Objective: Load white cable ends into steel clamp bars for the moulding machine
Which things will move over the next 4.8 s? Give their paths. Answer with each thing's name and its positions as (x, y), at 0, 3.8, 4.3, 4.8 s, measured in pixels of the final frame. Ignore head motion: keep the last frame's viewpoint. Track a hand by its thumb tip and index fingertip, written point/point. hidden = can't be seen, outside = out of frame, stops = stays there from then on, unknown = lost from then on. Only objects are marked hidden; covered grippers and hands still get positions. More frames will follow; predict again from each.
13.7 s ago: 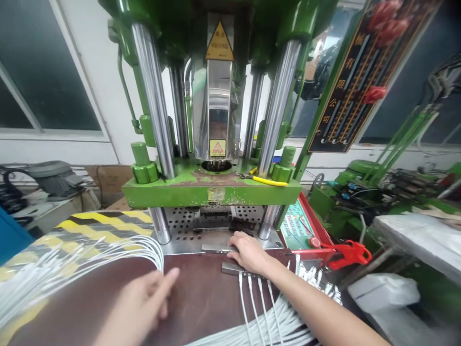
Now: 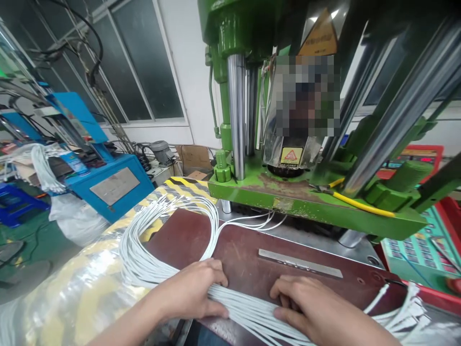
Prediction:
steel clamp bar: (300, 263) (300, 263) (300, 263) (292, 256)
set of four white cables: hidden (387, 303) (380, 323) hidden
large bundle of white cables: (252, 312) outside stops
right hand: (280, 307)/(280, 305) (388, 255)/(335, 256) (368, 275)/(317, 273) (291, 260)/(295, 257)

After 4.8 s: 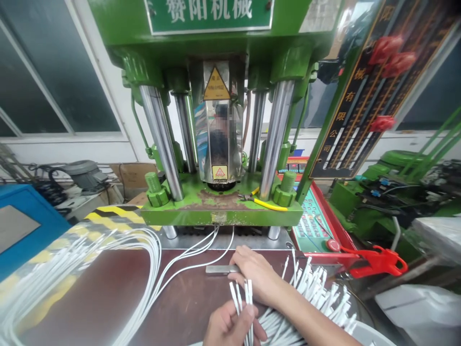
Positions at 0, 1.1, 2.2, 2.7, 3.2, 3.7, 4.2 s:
steel clamp bar: (232, 269) (263, 270) (264, 271) (268, 271) (266, 270) (262, 267) (262, 263)
right hand: (231, 273)/(235, 269) (250, 255)/(237, 250) (252, 258)/(238, 252) (253, 258)/(240, 251) (253, 257)/(240, 251) (253, 258)/(241, 252) (254, 272)/(241, 254)

